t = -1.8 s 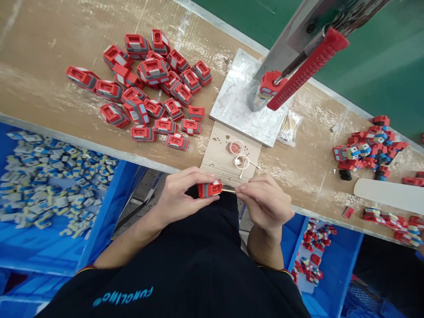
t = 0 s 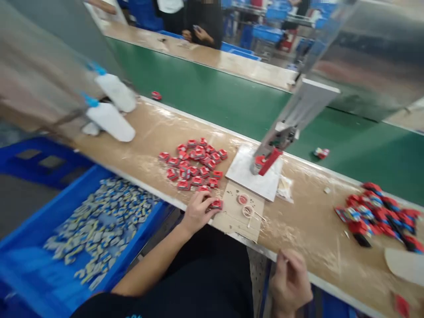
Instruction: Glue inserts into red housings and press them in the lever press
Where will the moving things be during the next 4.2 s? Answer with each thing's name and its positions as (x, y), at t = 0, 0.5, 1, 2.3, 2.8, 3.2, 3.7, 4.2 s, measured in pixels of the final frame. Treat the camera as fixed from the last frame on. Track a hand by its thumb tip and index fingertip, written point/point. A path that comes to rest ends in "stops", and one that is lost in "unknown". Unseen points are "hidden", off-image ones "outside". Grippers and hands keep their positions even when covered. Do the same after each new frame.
red housing with grey stripe: (216, 205) (215, 198) (215, 198) (215, 198) (215, 198) (215, 198) (215, 198) (207, 212)
handful of grey, blue and yellow inserts: hidden hidden (124, 195) (104, 225) (320, 219) (320, 197) (313, 201) (313, 201)
left hand: (217, 206)/(218, 199) (109, 228)/(101, 226) (120, 195)/(111, 197) unknown
right hand: (277, 257)/(279, 254) (133, 249)/(133, 246) (93, 195)/(92, 184) (75, 249)/(91, 227) (328, 212)/(318, 209) unknown

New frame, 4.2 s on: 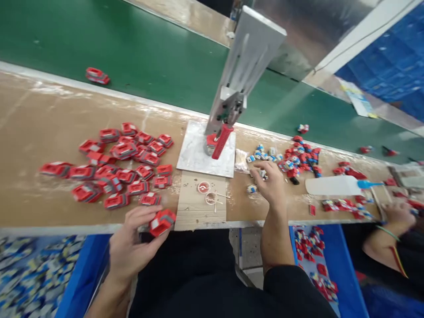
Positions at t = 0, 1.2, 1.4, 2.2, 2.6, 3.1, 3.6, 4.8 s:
red housing with grey stripe: (162, 223) (193, 214) (190, 216) (188, 209) (144, 209) (137, 202) (134, 194) (217, 139)
red housing with fitted insert: (211, 141) (211, 141) (211, 141) (211, 141) (211, 141) (211, 141) (240, 145) (284, 124)
red press lever handle: (221, 142) (221, 142) (221, 142) (221, 142) (221, 142) (292, 26) (291, 49) (237, 134)
grey, blue and yellow insert: hidden (215, 216) (197, 220) (196, 219) (144, 225) (137, 217) (143, 202) hidden
left hand: (169, 219)/(160, 214) (199, 221)/(200, 201) (195, 221)/(200, 203) (202, 222)/(191, 199) (152, 232)/(150, 203) (146, 222)/(132, 199) (133, 203)/(133, 189) (219, 145)/(217, 138)
right hand: (252, 172)/(251, 171) (217, 218)/(212, 205) (204, 224)/(189, 217) (198, 222)/(204, 214) (219, 176)/(214, 164) (296, 75)/(288, 52) (232, 144)/(238, 143) (228, 204)/(220, 182)

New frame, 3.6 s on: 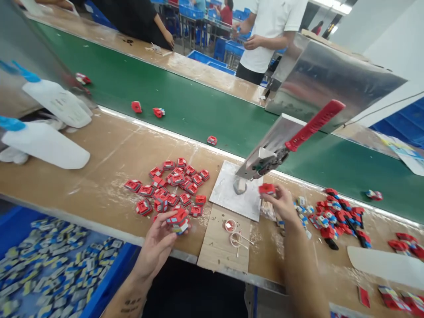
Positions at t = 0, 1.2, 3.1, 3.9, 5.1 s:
red housing with grey stripe: (177, 218) (247, 181) (244, 182) (244, 181) hidden
red housing with fitted insert: (267, 190) (334, 201) stops
red press lever handle: (315, 125) (274, 193) (255, 187) (255, 187) (269, 201)
left hand: (176, 227)/(175, 213) (248, 187)/(246, 180) unknown
right hand: (260, 187)/(264, 186) (265, 252)/(256, 228) (258, 259)/(256, 245) (262, 212)/(266, 204) (287, 204)/(260, 191)

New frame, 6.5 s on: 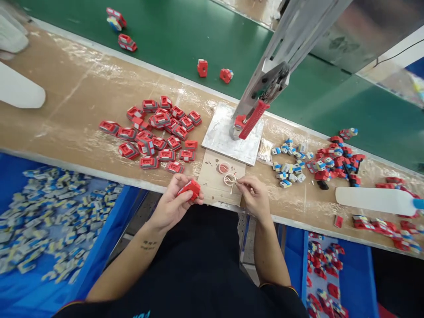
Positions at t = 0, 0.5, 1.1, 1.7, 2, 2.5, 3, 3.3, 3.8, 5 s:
red housing with grey stripe: (189, 189) (200, 187) (208, 194) (199, 187) (198, 190) (197, 198) (196, 198) (196, 198) (194, 198) (205, 186)
wooden glue swab: (237, 183) (235, 180) (241, 181) (240, 192) (230, 196) (211, 197) (207, 199) (209, 202) (235, 190) (216, 184)
left hand: (194, 193)/(186, 184) (210, 196)/(206, 180) (215, 202)/(210, 188) (205, 193)/(196, 185) (198, 177)/(198, 187) (194, 179)/(203, 191) (193, 177)/(203, 192) (193, 177)/(203, 192) (190, 177)/(202, 192) (213, 197)/(211, 180)
right hand: (237, 182)/(234, 182) (230, 179)/(226, 180) (244, 184)/(245, 185) (246, 189)/(248, 190) (237, 194)/(239, 194) (218, 195)/(217, 194) (211, 196)/(211, 195) (212, 198)/(210, 196) (243, 185)/(243, 182) (223, 183)/(221, 181)

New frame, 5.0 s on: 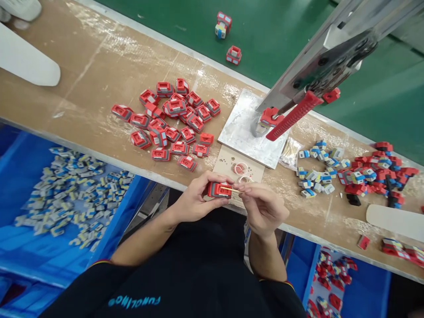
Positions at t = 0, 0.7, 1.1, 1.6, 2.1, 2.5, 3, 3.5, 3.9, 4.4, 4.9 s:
red housing with grey stripe: (219, 190) (218, 191) (217, 191) (217, 192) (205, 183) (193, 173) (183, 174) (176, 204) (198, 192) (235, 195) (234, 193)
red housing with grey stripe: (234, 55) (234, 55) (234, 55) (234, 55) (234, 55) (234, 55) (363, 114) (200, 159) stops
wooden glue swab: (232, 189) (231, 191) (236, 192) (231, 199) (255, 184) stops
grey, blue and yellow insert: hidden hidden hidden hidden hidden hidden hidden hidden (324, 176) (306, 203) (272, 208)
left hand: (228, 203)/(226, 184) (227, 203)/(226, 186) (225, 201)/(226, 187) (225, 200)/(227, 188) (215, 191)/(211, 179) (201, 178)/(195, 168) (190, 180)/(183, 170) (188, 212)/(172, 195) (206, 200)/(199, 182) (243, 209)/(239, 186) (240, 204)/(242, 183)
right hand: (242, 192)/(240, 192) (242, 196)/(238, 196) (246, 197)/(241, 197) (241, 200)/(235, 203) (262, 186)/(258, 186) (302, 110)/(296, 103) (320, 126)/(315, 128) (203, 157)/(201, 160) (309, 177)/(306, 168) (304, 214)/(310, 196) (263, 214)/(275, 200)

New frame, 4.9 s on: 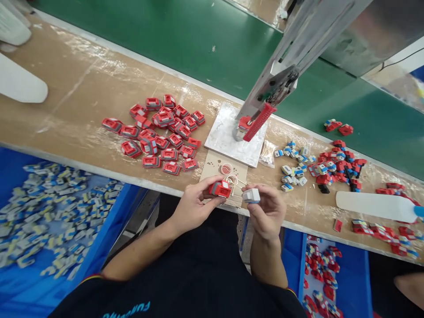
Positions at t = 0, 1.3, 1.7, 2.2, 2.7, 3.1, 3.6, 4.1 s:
red housing with grey stripe: (244, 123) (244, 123) (244, 123) (244, 123) (244, 123) (254, 125) (276, 146) (282, 105)
red housing with grey stripe: (221, 189) (219, 191) (224, 198) (170, 164) (164, 167) (168, 166) (175, 160) (175, 148)
red press lever handle: (258, 123) (258, 123) (258, 123) (259, 122) outside stops
grey, blue and yellow insert: hidden hidden hidden hidden hidden hidden (269, 157) (283, 103)
grey, blue and yellow insert: (251, 195) (225, 204) (226, 215) (160, 171) (157, 175) (166, 177) (174, 169) (183, 154)
left hand: (226, 198)/(227, 180) (223, 218)/(218, 188) (221, 219)/(219, 193) (153, 170)/(162, 153) (152, 175)/(157, 159) (162, 174)/(163, 161) (173, 168)/(166, 155) (172, 151)/(157, 144)
right hand: (245, 201)/(253, 188) (231, 214)/(228, 184) (236, 237)/(227, 184) (244, 161)/(239, 151) (311, 102)/(313, 91) (246, 125)/(253, 124) (283, 145)/(273, 144) (281, 91)/(283, 90)

